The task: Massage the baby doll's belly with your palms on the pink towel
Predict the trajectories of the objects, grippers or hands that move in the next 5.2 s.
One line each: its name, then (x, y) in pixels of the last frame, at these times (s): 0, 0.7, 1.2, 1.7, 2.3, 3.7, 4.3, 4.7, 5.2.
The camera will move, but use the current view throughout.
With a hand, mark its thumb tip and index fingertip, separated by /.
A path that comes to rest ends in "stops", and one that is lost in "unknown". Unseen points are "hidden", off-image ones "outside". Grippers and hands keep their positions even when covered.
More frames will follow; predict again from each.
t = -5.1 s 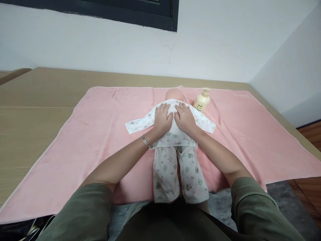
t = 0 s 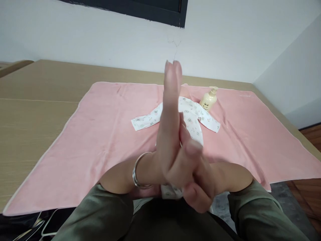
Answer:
baby doll in white patterned pajamas: (191, 127) (191, 127) (191, 127) (177, 132) (181, 130) (183, 130) stops
left hand: (214, 133)/(221, 61) (183, 98)/(183, 91) (183, 99)/(204, 106) (175, 106)/(180, 103) (175, 108)/(179, 104) stops

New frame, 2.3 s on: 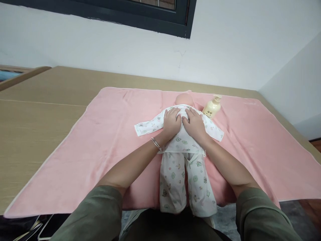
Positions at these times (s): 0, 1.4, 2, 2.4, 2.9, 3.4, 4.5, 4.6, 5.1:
left hand: (178, 115)/(182, 110) (179, 115)/(181, 111) (179, 116)/(181, 110) (179, 116)/(182, 111) (179, 116)/(181, 111) (179, 115)/(182, 111) (184, 118)/(184, 112) stops

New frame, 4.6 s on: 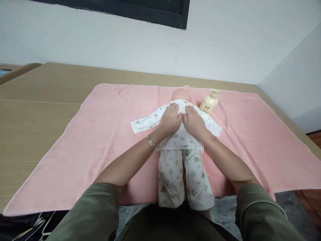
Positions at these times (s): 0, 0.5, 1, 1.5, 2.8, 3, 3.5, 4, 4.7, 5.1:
left hand: (180, 113)/(179, 106) (181, 115)/(178, 107) (180, 113)/(176, 105) (180, 114)/(175, 104) (180, 114)/(175, 105) (179, 114)/(175, 106) (178, 114)/(177, 107) (178, 114)/(176, 107) (180, 104)/(180, 102) (194, 81)/(206, 84)
right hand: (183, 115)/(184, 107) (185, 113)/(187, 105) (184, 114)/(186, 105) (184, 116)/(184, 110) (185, 114)/(190, 105) (186, 113)/(185, 108) (185, 115)/(181, 107) (186, 113)/(182, 105) (199, 108)/(196, 110) (211, 99)/(213, 87)

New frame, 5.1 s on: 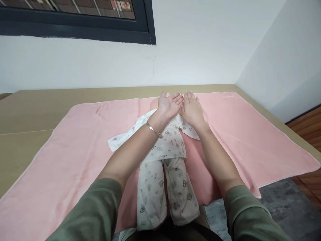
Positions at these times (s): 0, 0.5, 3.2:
left hand: (164, 91)/(178, 92) (147, 103)/(161, 103) unknown
right hand: (184, 105)/(185, 93) (173, 103)/(185, 94) unknown

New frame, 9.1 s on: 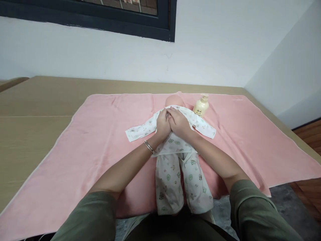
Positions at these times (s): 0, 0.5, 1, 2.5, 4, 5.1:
left hand: (170, 113)/(173, 113) (169, 118)/(172, 113) (169, 118)/(172, 112) (175, 120)/(173, 113) (175, 120)/(173, 111) (173, 117)/(172, 110)
right hand: (171, 115)/(166, 109) (174, 119)/(178, 109) (177, 118)/(177, 110) (179, 115)/(179, 109) (178, 115)/(177, 109) (176, 116)/(175, 111)

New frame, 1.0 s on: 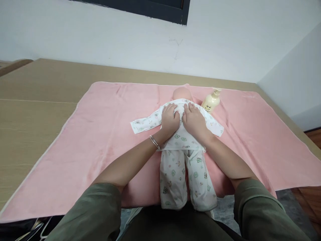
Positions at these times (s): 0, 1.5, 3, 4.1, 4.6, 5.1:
left hand: (176, 112)/(179, 106) (182, 115)/(180, 107) (182, 115)/(180, 105) (180, 112)/(179, 104) (180, 111)/(180, 104) (180, 109)/(181, 104)

